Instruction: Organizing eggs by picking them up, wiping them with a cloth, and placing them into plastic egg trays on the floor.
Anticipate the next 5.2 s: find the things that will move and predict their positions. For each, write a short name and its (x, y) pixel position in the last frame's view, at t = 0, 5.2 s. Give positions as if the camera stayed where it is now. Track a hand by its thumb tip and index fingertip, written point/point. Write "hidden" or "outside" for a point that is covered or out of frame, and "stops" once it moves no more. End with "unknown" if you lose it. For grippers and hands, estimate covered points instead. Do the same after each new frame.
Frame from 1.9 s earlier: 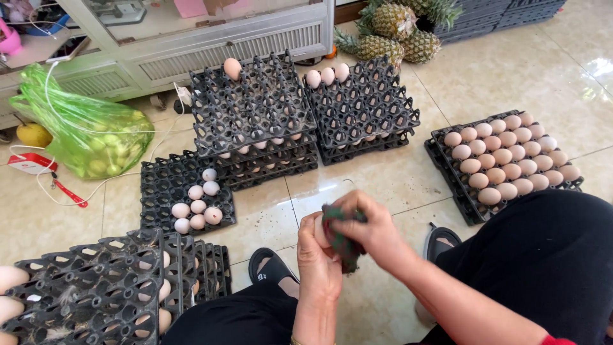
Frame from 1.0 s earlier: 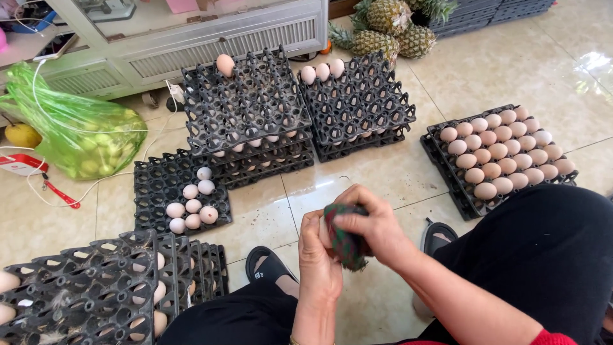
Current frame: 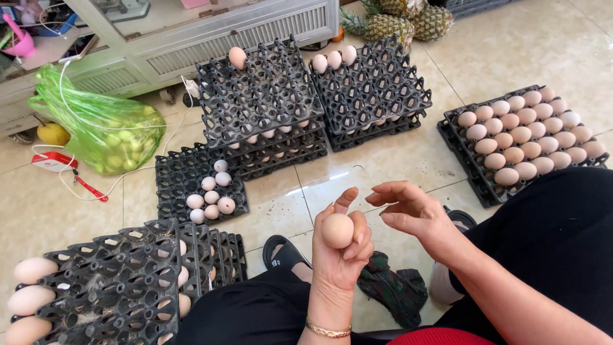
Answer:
light brown egg: (337, 230) outside
left hand: (333, 206)/(352, 192) (405, 179)/(405, 166)
right hand: (389, 219)/(377, 192) outside

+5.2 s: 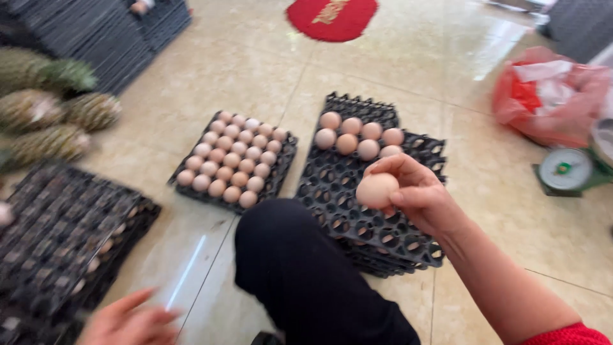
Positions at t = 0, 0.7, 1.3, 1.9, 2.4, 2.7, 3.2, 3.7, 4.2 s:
light brown egg: (377, 191) outside outside outside outside outside outside outside outside
left hand: (152, 315)/(149, 296) outside outside outside outside outside outside outside outside
right hand: (393, 198)/(376, 171) outside/(196, 339) outside outside outside outside outside outside outside

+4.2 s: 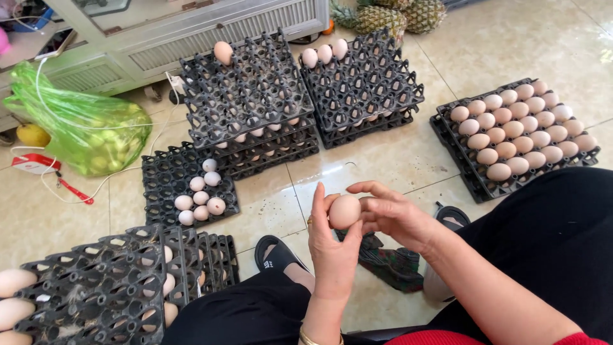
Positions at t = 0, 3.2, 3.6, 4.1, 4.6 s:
black tray full of brown eggs: (517, 133) (517, 133) (511, 131) (520, 130) (455, 153)
left hand: (360, 225)/(323, 186) (417, 203)/(413, 198) (466, 133)/(454, 144) (461, 140)/(459, 139) (390, 189)/(383, 179)
right hand: (371, 203)/(351, 188) (575, 90)/(582, 105) (572, 87)/(568, 111) (595, 80)/(578, 108) unknown

